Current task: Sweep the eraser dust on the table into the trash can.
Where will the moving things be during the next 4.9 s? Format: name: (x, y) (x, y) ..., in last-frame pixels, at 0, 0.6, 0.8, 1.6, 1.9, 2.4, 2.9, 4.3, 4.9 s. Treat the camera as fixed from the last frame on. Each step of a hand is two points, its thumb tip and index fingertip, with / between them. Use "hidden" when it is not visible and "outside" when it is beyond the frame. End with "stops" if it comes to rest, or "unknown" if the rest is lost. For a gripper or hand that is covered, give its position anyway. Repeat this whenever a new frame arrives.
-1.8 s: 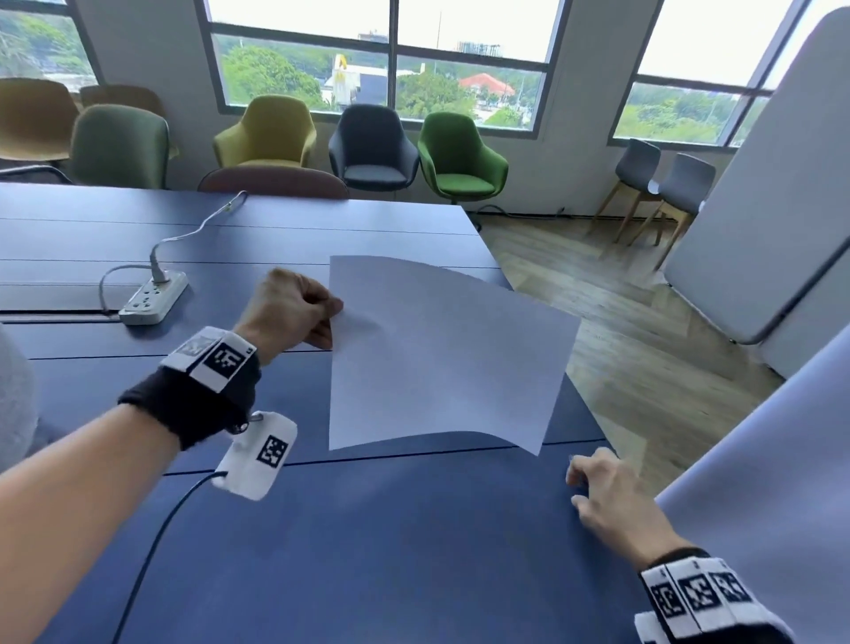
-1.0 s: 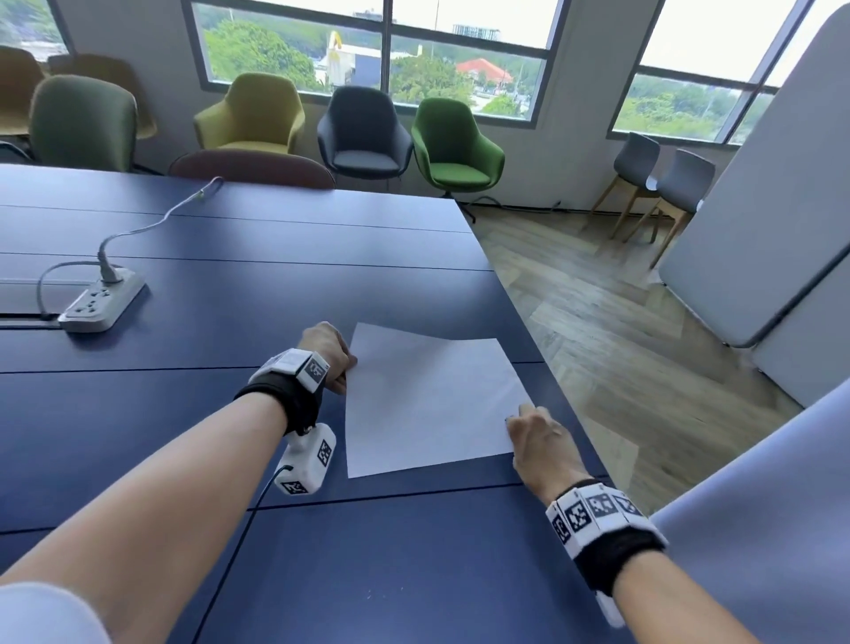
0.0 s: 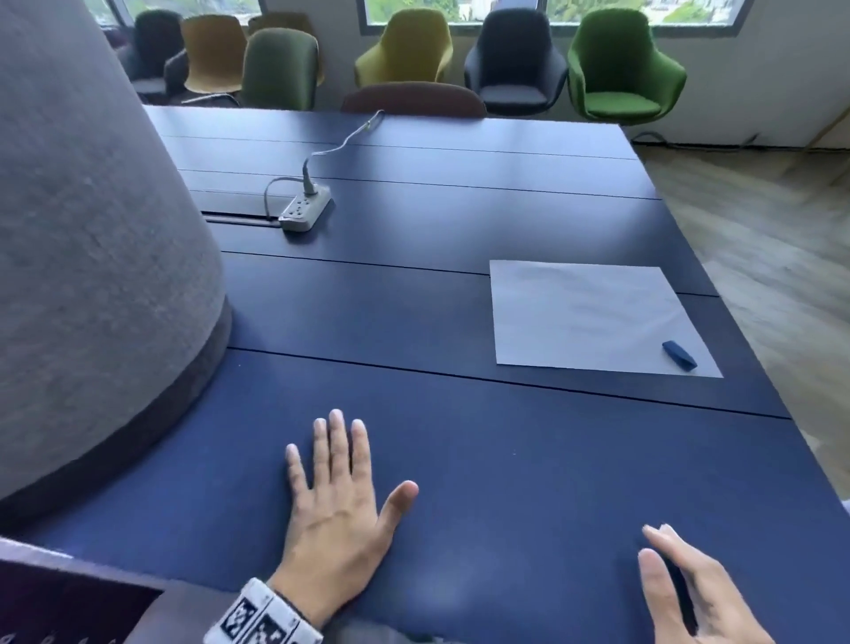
left hand: (407, 487)/(356, 463) (406, 408)/(364, 359) (451, 437)/(406, 377) (508, 456)/(462, 378) (689, 568)/(656, 482) (405, 510)/(336, 445) (670, 503)/(609, 458) (470, 458)/(463, 401) (548, 473)/(518, 391)
right hand: (650, 574)/(629, 534) (680, 579)/(659, 551) (698, 585)/(665, 550) (737, 618)/(689, 562) (758, 629)/(706, 567) (725, 616)/(692, 570) (788, 635)/(728, 564) (602, 566)/(637, 522) (610, 548)/(648, 519)

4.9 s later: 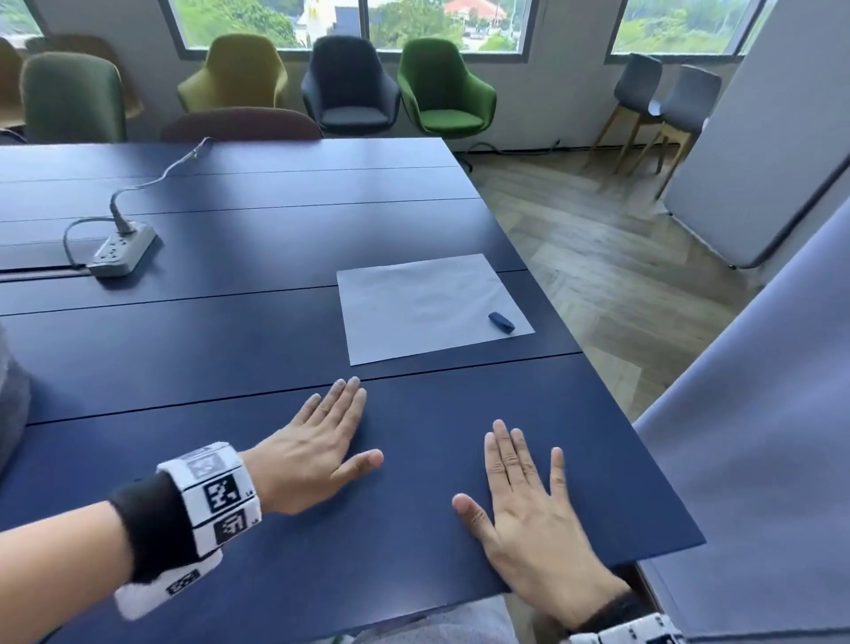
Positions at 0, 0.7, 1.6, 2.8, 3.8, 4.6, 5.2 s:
left hand: (382, 446)/(366, 385) (564, 401)/(538, 374) (500, 399)/(486, 359) (491, 396)/(459, 358) (433, 369)/(404, 339) (518, 406)/(487, 365) (556, 538)/(591, 422)
right hand: (461, 496)/(496, 463) (514, 525)/(531, 474) (506, 504)/(539, 469) (514, 465)/(553, 445) (502, 488)/(540, 469) (433, 609)/(455, 541) (756, 535)/(749, 538)

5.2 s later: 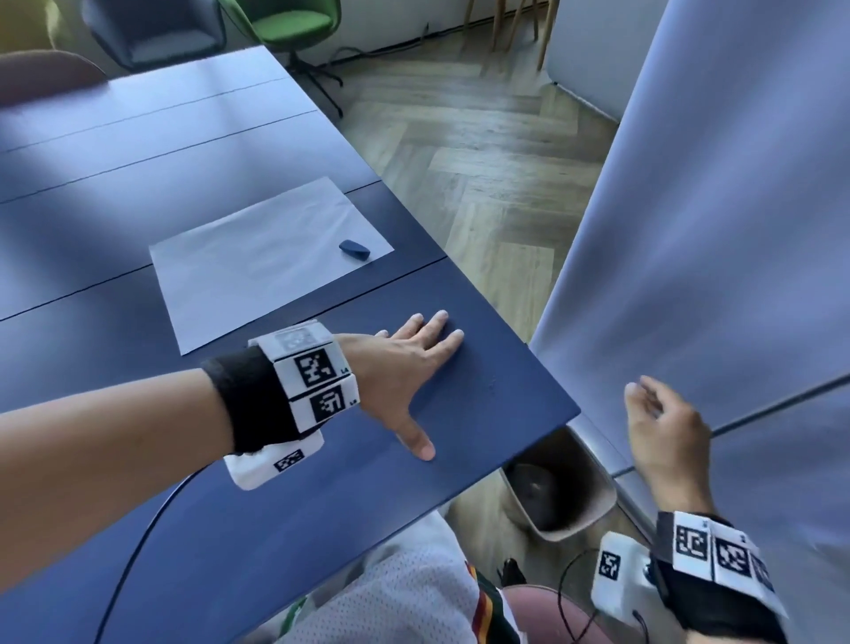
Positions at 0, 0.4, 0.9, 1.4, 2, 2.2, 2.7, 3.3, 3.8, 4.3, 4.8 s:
beige trash can: (558, 483) (558, 483) (558, 483) (596, 425) (588, 479) (590, 478) (586, 475) (555, 476) (550, 492) (549, 495) (539, 498)
left hand: (432, 465)/(457, 331) (410, 469)/(465, 336) (415, 472)/(475, 333) (442, 434)/(459, 324) (547, 523)/(537, 392) (584, 509)/(581, 385) (596, 523)/(585, 405) (428, 372)/(397, 299) (609, 522)/(605, 417) (512, 530)/(487, 412) (487, 463)/(437, 369)
right hand: (629, 385)/(629, 387) (578, 504)/(585, 525) (555, 513)/(560, 526) (603, 447)/(604, 464) (607, 524)/(600, 555) (599, 519)/(597, 554) (593, 518)/(590, 554) (578, 522)/(575, 554) (572, 523)/(562, 544) (570, 531)/(567, 560) (567, 530)/(561, 558)

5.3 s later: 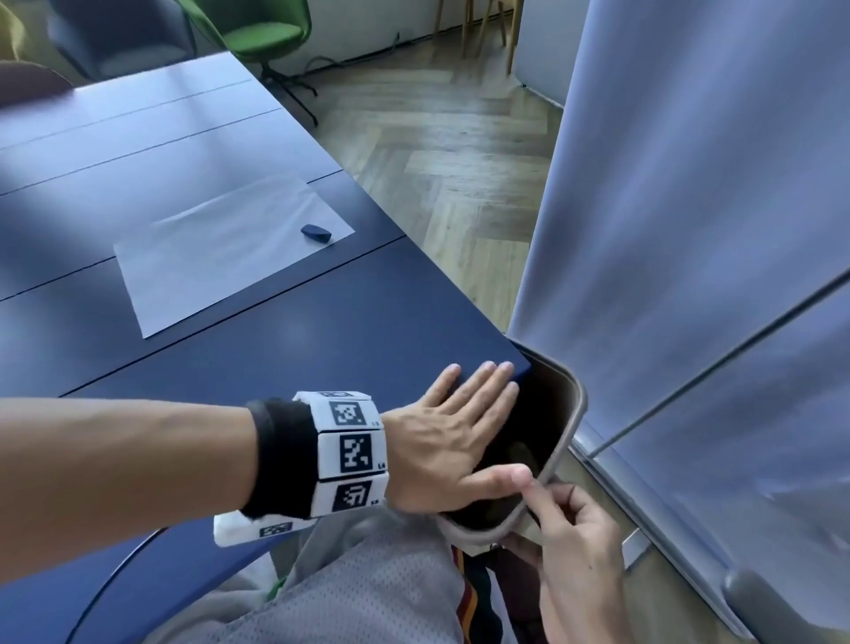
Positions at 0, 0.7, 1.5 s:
beige trash can: (515, 445) (554, 395) (562, 473)
left hand: (532, 477)/(513, 383) (455, 393)/(461, 304) (464, 401)/(466, 301)
right hand: (520, 473)/(521, 504) (576, 449)/(575, 431) (549, 504)/(554, 514)

